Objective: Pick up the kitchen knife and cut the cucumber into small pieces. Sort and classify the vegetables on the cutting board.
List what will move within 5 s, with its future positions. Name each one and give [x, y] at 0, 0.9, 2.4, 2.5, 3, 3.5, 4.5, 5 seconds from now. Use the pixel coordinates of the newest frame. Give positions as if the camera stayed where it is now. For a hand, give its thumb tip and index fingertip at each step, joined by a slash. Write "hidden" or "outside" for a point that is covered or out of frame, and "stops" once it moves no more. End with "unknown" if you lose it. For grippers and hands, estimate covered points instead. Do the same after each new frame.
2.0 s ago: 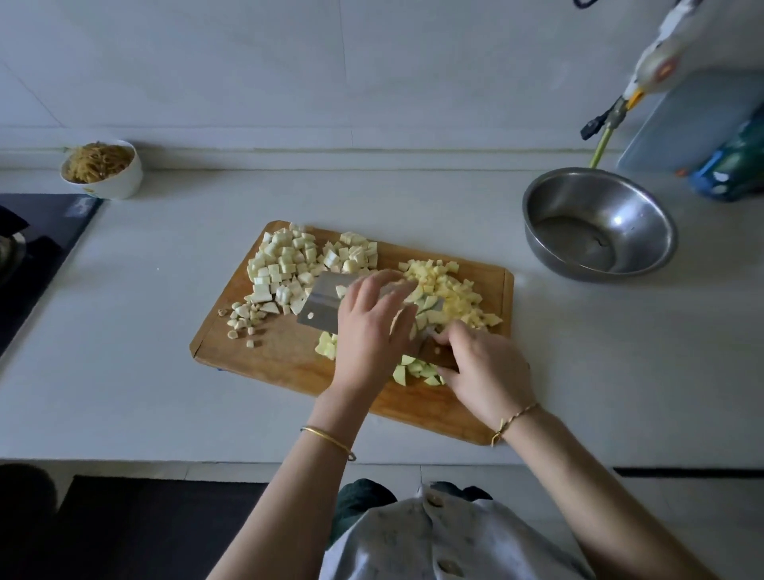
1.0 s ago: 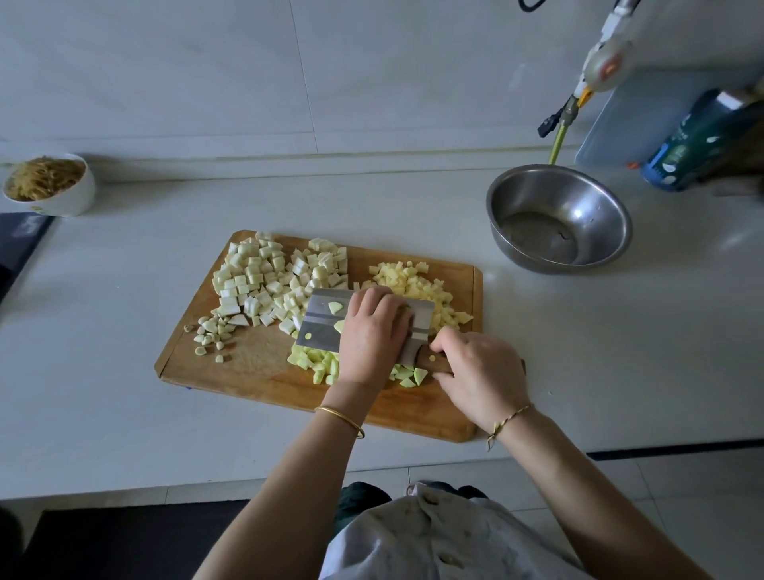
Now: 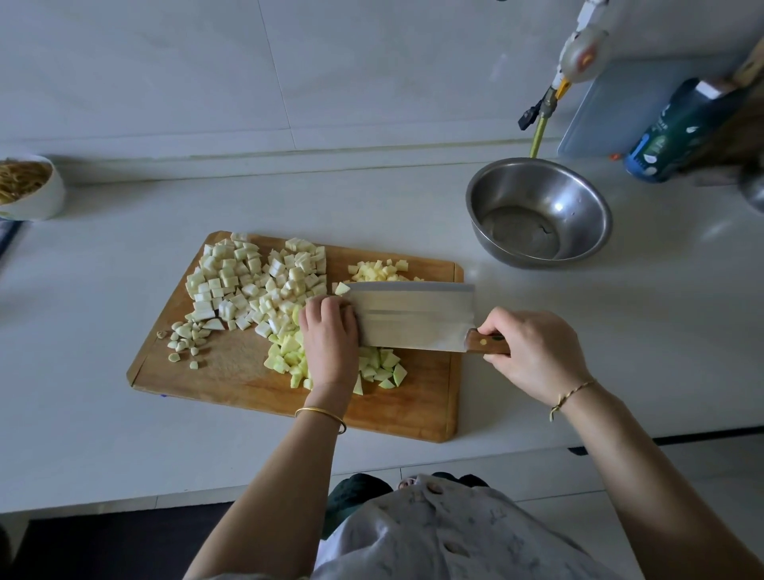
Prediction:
cleaver with wooden handle: [444, 319] [449, 302] [389, 230] [381, 216] [362, 191] [350, 187] stops
left hand: [342, 311]/[341, 311] [330, 305]/[331, 303] [321, 296]/[319, 279] [322, 284]/[317, 270] [318, 251]/[319, 239] [309, 270]/[310, 260] [154, 353]/[158, 329] [158, 342]/[181, 326]
right hand: [496, 358]/[493, 334] [495, 340]/[497, 320] [421, 264]/[426, 240] [404, 244]/[413, 222] [379, 206]/[384, 192] [374, 197]/[375, 186] [249, 328]/[230, 317] [222, 356]/[211, 338]

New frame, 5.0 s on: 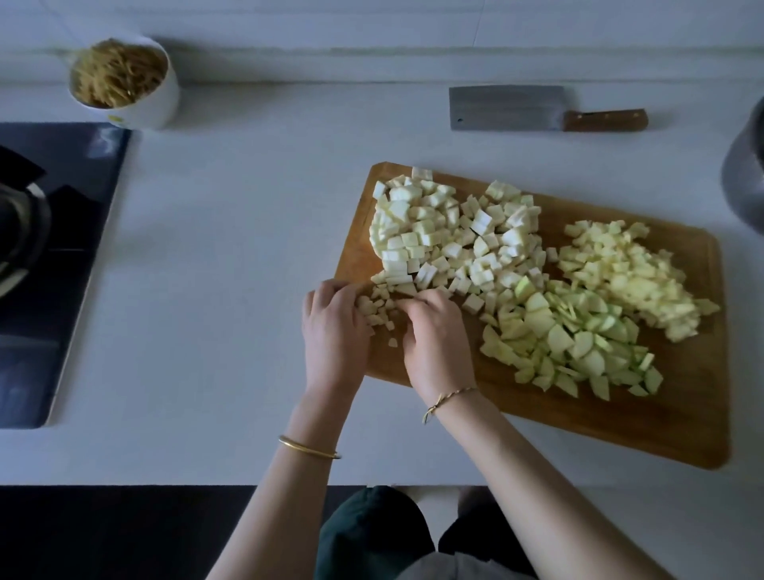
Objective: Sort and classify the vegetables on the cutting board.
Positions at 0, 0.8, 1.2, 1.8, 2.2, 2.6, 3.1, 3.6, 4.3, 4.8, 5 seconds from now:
small pile of chopped garlic: [378, 310] [388, 359] [396, 360] [392, 360] [389, 368] [385, 367] [384, 369] [380, 371] [377, 378] stops
left hand: [343, 308]/[362, 288] [341, 344]/[348, 318] [378, 335]/[379, 329] [359, 338]/[378, 324] [346, 353]/[378, 331] [348, 351]/[382, 332] [350, 355]/[381, 330] [339, 354]/[364, 321] [331, 360]/[358, 337] [479, 345]/[493, 324] [530, 358]/[545, 320]
right hand: [418, 331]/[401, 307] [432, 352]/[411, 338] [429, 355]/[408, 334] [434, 361]/[409, 341] [432, 372]/[404, 349] [421, 375]/[393, 343] [409, 377]/[397, 342] [416, 373]/[394, 339] [413, 372]/[382, 341] [586, 355]/[553, 338] [666, 352]/[633, 329]

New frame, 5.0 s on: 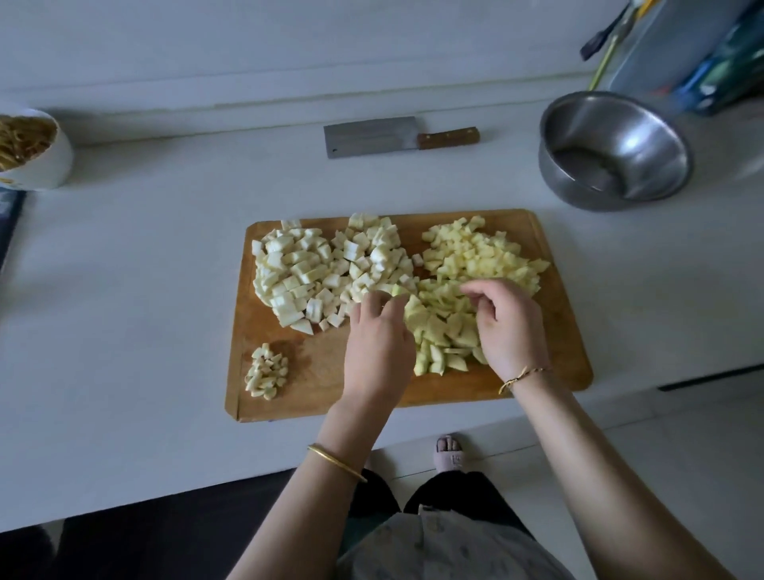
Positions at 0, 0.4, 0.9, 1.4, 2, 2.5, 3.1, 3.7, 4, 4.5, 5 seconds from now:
left hand: [390, 323]/[400, 291] [457, 279]/[443, 275] [456, 291]/[444, 282] [458, 295]/[448, 300] [460, 291]/[444, 287] [463, 296]/[450, 300] [430, 277]/[428, 253] [443, 282]/[428, 212] [452, 280]/[432, 209] [454, 280]/[438, 224] [440, 265]/[428, 223]
right hand: [490, 298]/[464, 285] [538, 289]/[532, 281] [505, 312]/[481, 292] [494, 319]/[472, 298] [492, 306]/[469, 292] [500, 298]/[476, 277] [505, 313]/[474, 301] [496, 300]/[527, 239] [479, 285]/[504, 229] [474, 275]/[482, 219] [479, 274]/[491, 212]

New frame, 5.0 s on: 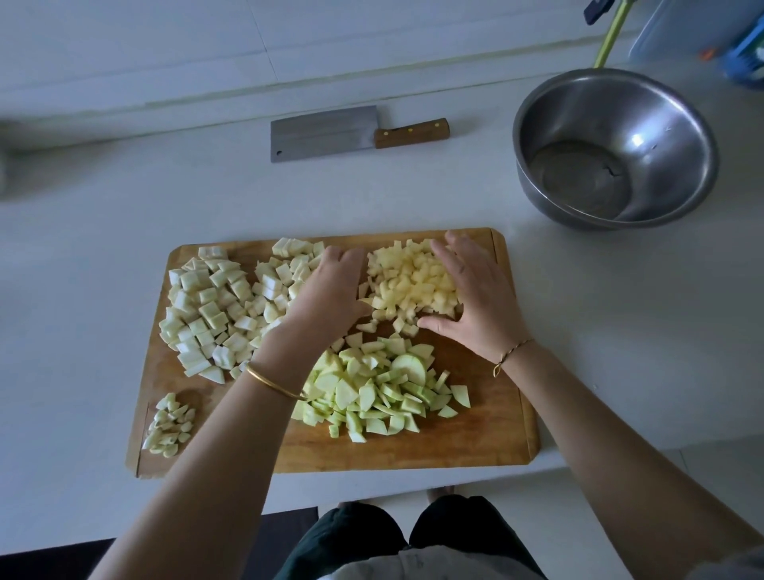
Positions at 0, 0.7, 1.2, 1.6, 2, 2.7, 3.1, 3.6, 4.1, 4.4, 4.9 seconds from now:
pile of diced yellow potato: [412, 281] [413, 283] [412, 283] [412, 282] [423, 278] [423, 279] [421, 276] [429, 281] [429, 278] [433, 283] [457, 297]
left hand: [370, 305]/[360, 252] [368, 327]/[361, 321] [349, 305]/[353, 287] [356, 296]/[361, 285] [348, 308]/[347, 288] [349, 291]/[344, 287] [331, 302]/[335, 295] [392, 293]/[371, 243] [405, 249]/[380, 226] [412, 245]/[400, 226] [442, 251]/[439, 232]
right hand: [415, 316]/[434, 241] [398, 334]/[399, 253] [402, 324]/[411, 245] [398, 325]/[403, 248] [389, 326]/[368, 277] [392, 307]/[398, 307] [405, 314]/[397, 309] [485, 273]/[471, 252] [448, 254]/[448, 240] [433, 253]/[426, 234] [457, 253]/[445, 241]

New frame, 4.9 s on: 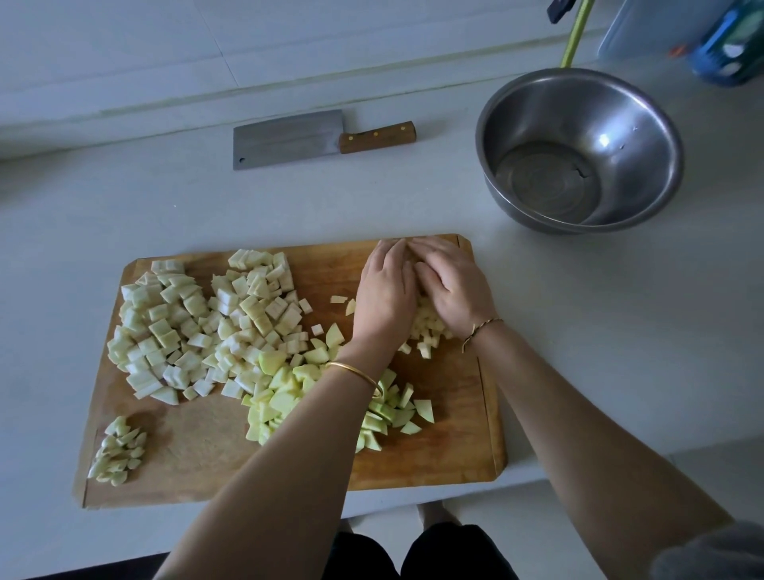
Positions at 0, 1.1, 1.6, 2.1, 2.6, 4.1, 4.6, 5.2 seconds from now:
pile of pale green cucumber pieces: [334, 398] [334, 398] [334, 398] [334, 398] [334, 398] [326, 401] [335, 405] [348, 405]
pile of diced yellow potato: [421, 306] [415, 291] stops
left hand: [404, 259]/[403, 240] [331, 295]/[346, 287] [353, 325]/[351, 287] [362, 313]/[366, 291] [228, 356]/[226, 329] [268, 416]/[257, 394] [281, 421]/[272, 398] [296, 429]/[292, 395]
right hand: [419, 261]/[410, 248] [474, 259]/[464, 214] [421, 352]/[436, 343] [394, 355]/[417, 346] [352, 347]/[327, 335] [337, 363]/[321, 365] [295, 398]/[293, 375] [320, 392]/[320, 368]

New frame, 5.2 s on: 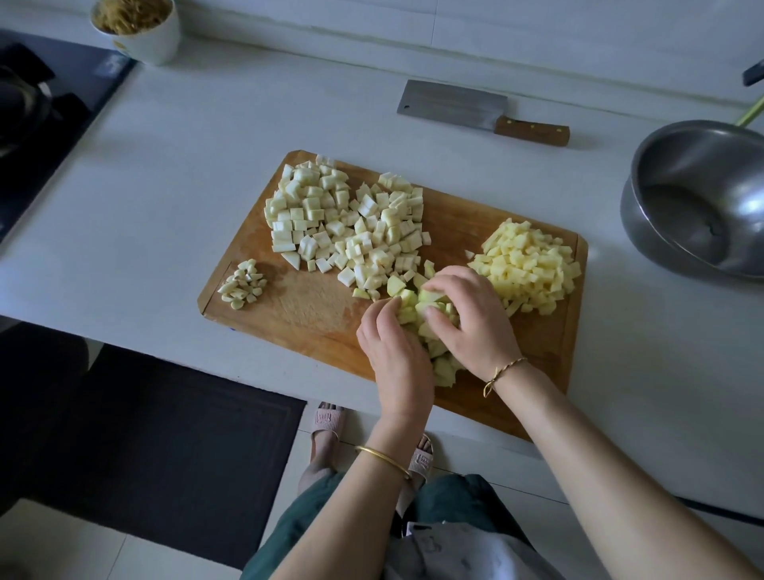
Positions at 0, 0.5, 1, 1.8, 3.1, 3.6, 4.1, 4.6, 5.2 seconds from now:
pile of pale green cucumber pieces: [433, 331] [422, 332] [425, 331] [436, 330] [448, 334] [448, 338] [452, 337] [460, 338] [459, 334]
left hand: [398, 322]/[396, 300] [349, 316]/[346, 291] [351, 299]/[350, 297] [407, 309]/[392, 284] [417, 307]/[414, 294] [418, 311]/[420, 301] [425, 302]/[423, 281] stops
right hand: [428, 303]/[427, 289] [400, 297]/[395, 279] [404, 303]/[398, 281] [438, 293]/[424, 279] [431, 284]/[416, 268] [433, 285]/[418, 280] [470, 291]/[450, 275] [527, 318]/[500, 295] [509, 304]/[486, 284]

